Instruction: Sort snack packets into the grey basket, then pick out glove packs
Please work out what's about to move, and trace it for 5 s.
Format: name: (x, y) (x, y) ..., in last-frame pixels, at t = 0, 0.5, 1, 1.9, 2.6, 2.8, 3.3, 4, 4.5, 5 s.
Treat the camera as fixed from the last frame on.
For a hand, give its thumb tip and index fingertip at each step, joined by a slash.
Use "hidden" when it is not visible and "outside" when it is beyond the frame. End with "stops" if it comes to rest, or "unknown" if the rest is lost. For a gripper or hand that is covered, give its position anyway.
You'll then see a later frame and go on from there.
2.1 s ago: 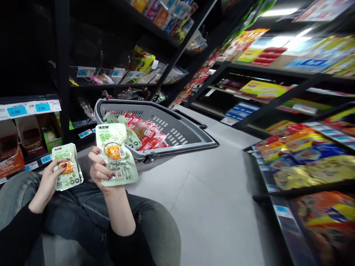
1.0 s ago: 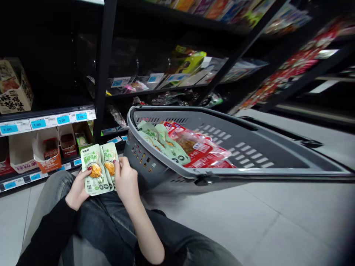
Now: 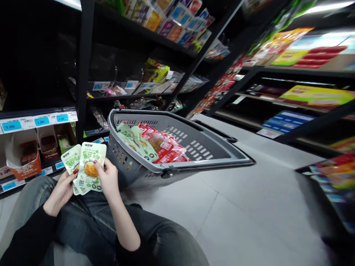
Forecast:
stack of green snack packets: (74, 167) (72, 173) (78, 175) (80, 178) (82, 181) (82, 180) (79, 178) (80, 177) stops
green snack packet: (92, 168) (91, 171) (114, 183) (186, 136) (132, 139) (128, 136) stops
green snack packet: hidden hidden (79, 175) (81, 179) (83, 181) (83, 181) (83, 182) (107, 172) (139, 176) (140, 175)
right hand: (93, 162)/(91, 162) (94, 164)/(91, 165) (114, 165)/(112, 174) (189, 124)/(180, 136) (131, 140)/(135, 139) (130, 142)/(136, 146) (88, 178)/(94, 180) (114, 174)/(114, 183) (119, 169)/(124, 181) (122, 167)/(127, 178)

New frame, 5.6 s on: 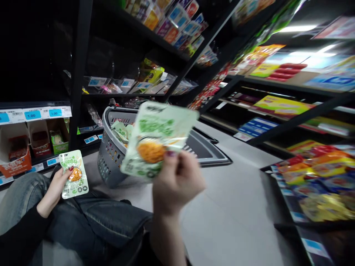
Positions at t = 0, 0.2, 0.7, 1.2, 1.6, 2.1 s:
green snack packet: (157, 142) (148, 117) (136, 137) (127, 136) (131, 142) (131, 142)
right hand: (167, 149)/(156, 151) (163, 120)/(157, 124) (143, 131)/(145, 135) (135, 143)/(135, 148) (83, 174)/(85, 176) (83, 176)/(85, 182)

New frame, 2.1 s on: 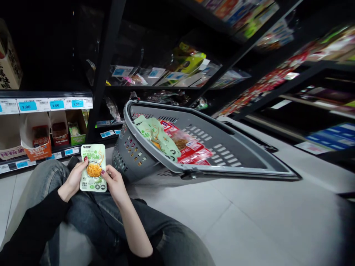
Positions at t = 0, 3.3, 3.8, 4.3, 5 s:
bunch of green snack packets: hidden hidden outside outside (103, 156)

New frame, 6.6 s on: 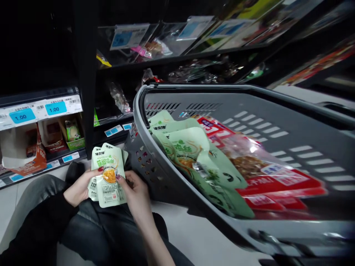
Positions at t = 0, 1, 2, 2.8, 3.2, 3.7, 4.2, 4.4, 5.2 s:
bunch of green snack packets: (105, 174) (89, 164) (90, 162) (95, 169) (90, 173) (100, 181) (94, 177) (87, 171) (90, 174)
green snack packet: (109, 176) (117, 196) (113, 207) (144, 197) (127, 182) hidden hidden hidden hidden
green snack packet: hidden hidden hidden hidden hidden (104, 181) (123, 181) (110, 190) (113, 191)
left hand: (105, 170)/(107, 165) (91, 165)/(93, 154) (93, 168)/(95, 158) (93, 166)/(94, 157) (88, 168)/(94, 158) (99, 175)/(102, 166) (95, 167)/(101, 165) (92, 165)/(96, 161) (95, 165)/(100, 164)
right hand: (117, 175)/(118, 178) (132, 193)/(134, 205) (132, 189)/(125, 180) (155, 178)/(122, 175) (132, 179)/(121, 175) (124, 177)/(120, 178) (132, 182)/(130, 187) (124, 186)/(122, 194) (126, 183)/(130, 198)

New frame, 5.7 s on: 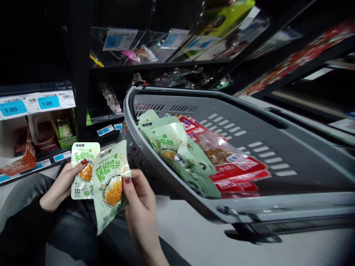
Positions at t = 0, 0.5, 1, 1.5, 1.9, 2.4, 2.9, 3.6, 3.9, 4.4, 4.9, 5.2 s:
bunch of green snack packets: (85, 171) (86, 170) (84, 171) (82, 168) (88, 177) (91, 179) (82, 172) (86, 172) (86, 173) (86, 173) (79, 174) (80, 174)
green snack packet: (112, 187) (137, 189) (107, 197) (123, 171) (108, 177) hidden hidden hidden hidden hidden hidden hidden
green snack packet: hidden hidden hidden hidden hidden (92, 179) (110, 171) (145, 190) (137, 191) (130, 188) (108, 186) (110, 179)
left hand: (89, 165)/(92, 160) (88, 161)/(91, 161) (88, 164)/(91, 160) (77, 156)/(87, 153) (83, 162)/(89, 158) (95, 169)/(98, 167) (87, 160)/(91, 159) (89, 161)/(92, 161) (89, 161)/(92, 160) (89, 162)/(94, 161) (90, 166)/(92, 161) (89, 163)/(92, 160)
right hand: (123, 176)/(119, 184) (119, 183)/(121, 196) (117, 175)/(116, 188) (132, 178)/(127, 178) (110, 174)/(107, 184) (101, 177)/(105, 181) (118, 173)/(119, 177) (127, 179)/(123, 190) (124, 184)/(119, 192) (112, 179)/(114, 188) (128, 179)/(120, 189) (131, 177)/(126, 189)

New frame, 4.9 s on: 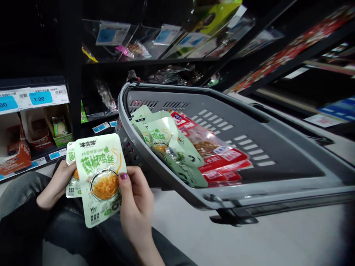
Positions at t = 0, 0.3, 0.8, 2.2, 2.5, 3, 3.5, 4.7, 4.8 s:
bunch of green snack packets: (74, 170) (76, 170) (82, 169) (82, 172) (85, 173) (77, 176) (78, 169) (82, 169) (82, 169)
green snack packet: (102, 180) (105, 173) (138, 178) (103, 168) hidden hidden hidden hidden hidden
green snack packet: hidden hidden hidden hidden (83, 173) (98, 170) (104, 185) (131, 178) (131, 178)
left hand: (85, 162)/(87, 158) (84, 159)/(88, 156) (84, 159)/(87, 157) (77, 156)/(84, 153) (84, 160)/(88, 157) (80, 158)/(85, 168) (86, 165)/(87, 157) stops
right hand: (121, 173)/(114, 183) (124, 170)/(120, 182) (113, 171)/(116, 188) (107, 170)/(103, 177) (108, 168)/(107, 168) (108, 169)/(107, 178) (112, 168)/(111, 172) (112, 176)/(115, 185) (112, 176)/(116, 185)

